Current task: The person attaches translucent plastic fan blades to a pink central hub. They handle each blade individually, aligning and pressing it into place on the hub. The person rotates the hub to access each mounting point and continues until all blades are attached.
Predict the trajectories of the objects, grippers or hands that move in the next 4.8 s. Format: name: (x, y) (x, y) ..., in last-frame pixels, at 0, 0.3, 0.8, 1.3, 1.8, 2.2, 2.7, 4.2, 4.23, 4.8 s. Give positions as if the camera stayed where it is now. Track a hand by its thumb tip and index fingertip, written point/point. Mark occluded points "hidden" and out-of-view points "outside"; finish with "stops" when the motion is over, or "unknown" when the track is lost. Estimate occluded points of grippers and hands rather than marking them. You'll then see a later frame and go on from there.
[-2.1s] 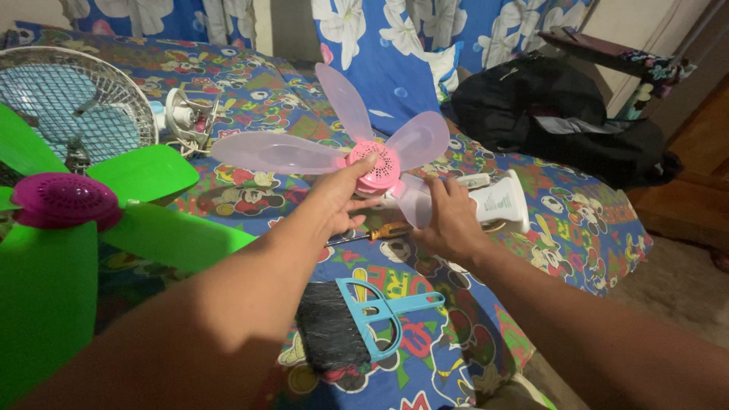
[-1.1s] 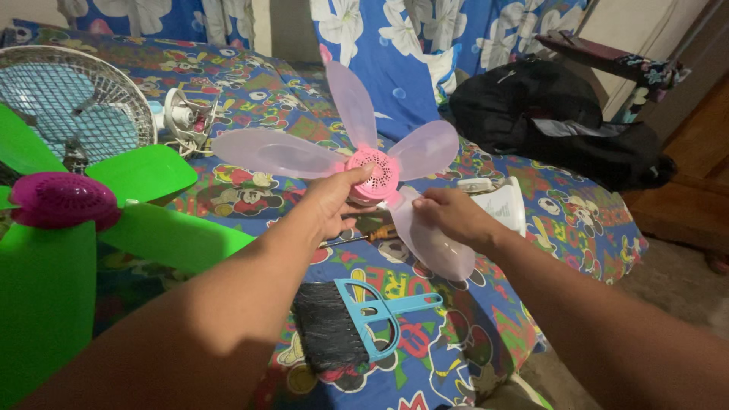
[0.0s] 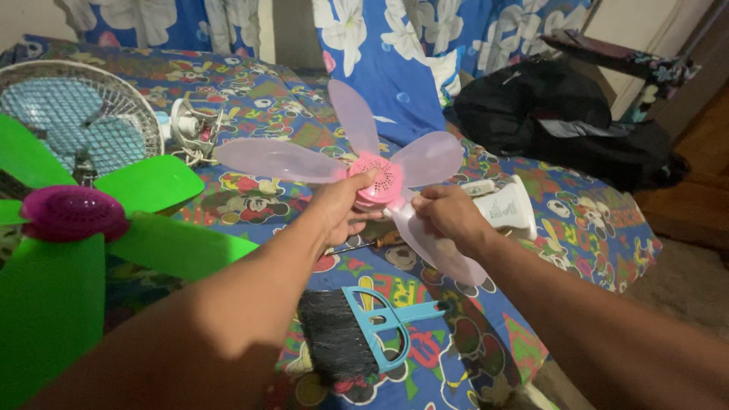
pink fan with translucent blades and white stem: (376, 180) (373, 183) (373, 189) (372, 192) (379, 191) (379, 193) (378, 197) (379, 191) stops
left hand: (373, 172)/(378, 182) (373, 178)/(372, 185) (370, 189)/(370, 187) (367, 195)/(366, 182) (374, 195)/(368, 163) (376, 197)/(372, 163) (374, 199)/(375, 167) (372, 193)/(373, 167) stops
right hand: (415, 200)/(411, 207) (413, 204)/(413, 215) (434, 170)/(431, 174) (435, 162)/(434, 126) (434, 157)/(436, 152) (433, 160)/(432, 157) (430, 168)/(433, 161) (469, 145)/(457, 150) (468, 145)/(458, 149) (460, 151)/(453, 148)

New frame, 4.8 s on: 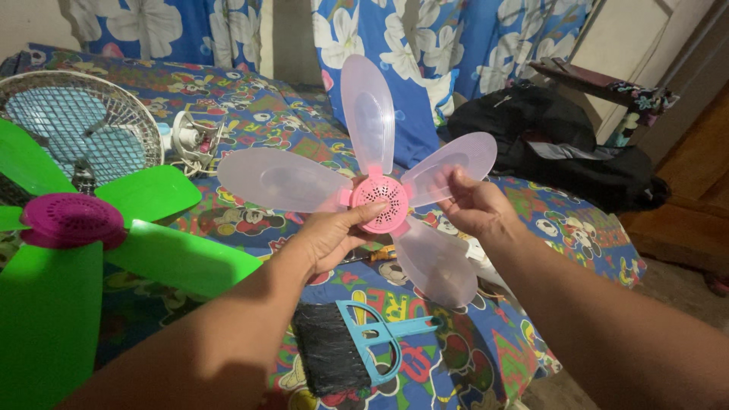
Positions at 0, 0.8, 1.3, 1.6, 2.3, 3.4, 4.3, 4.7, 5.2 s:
pink fan with translucent blades and white stem: (380, 204) (389, 200) (384, 201) (387, 200) (389, 192) (384, 198) (385, 196) (391, 192) (407, 176)
left hand: (379, 207)/(376, 178) (391, 202)/(386, 185) (387, 201)/(383, 184) (388, 202)/(384, 181) (387, 191)/(378, 169) (383, 198)/(377, 178) (384, 196)/(381, 190) (385, 195)/(385, 192) (411, 220)/(404, 232)
right hand: (460, 169)/(453, 167) (461, 166)/(453, 164) (453, 164)/(447, 161) (449, 170)/(447, 165) (441, 170)/(434, 169) (432, 187)/(422, 188) (401, 220)/(408, 210) (405, 218)/(421, 203) (418, 206)/(432, 187)

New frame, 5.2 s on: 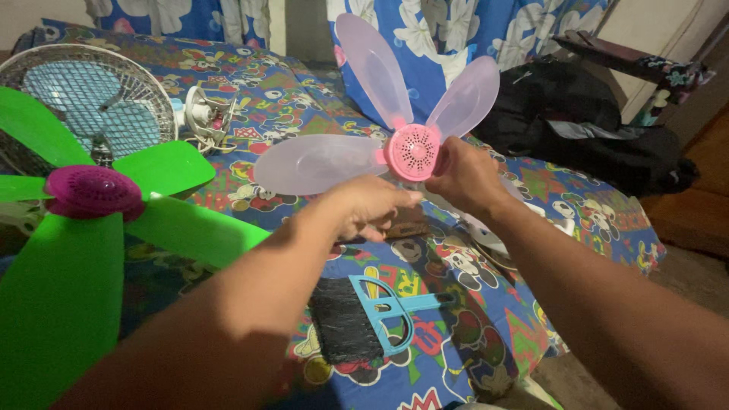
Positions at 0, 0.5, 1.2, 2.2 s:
left hand: (419, 197)/(411, 209) (393, 148)/(371, 124) (408, 164)/(385, 163) (404, 163)/(392, 159)
right hand: (426, 182)/(441, 163) (437, 177)/(449, 155) (429, 184)/(433, 158) (411, 206)/(409, 129)

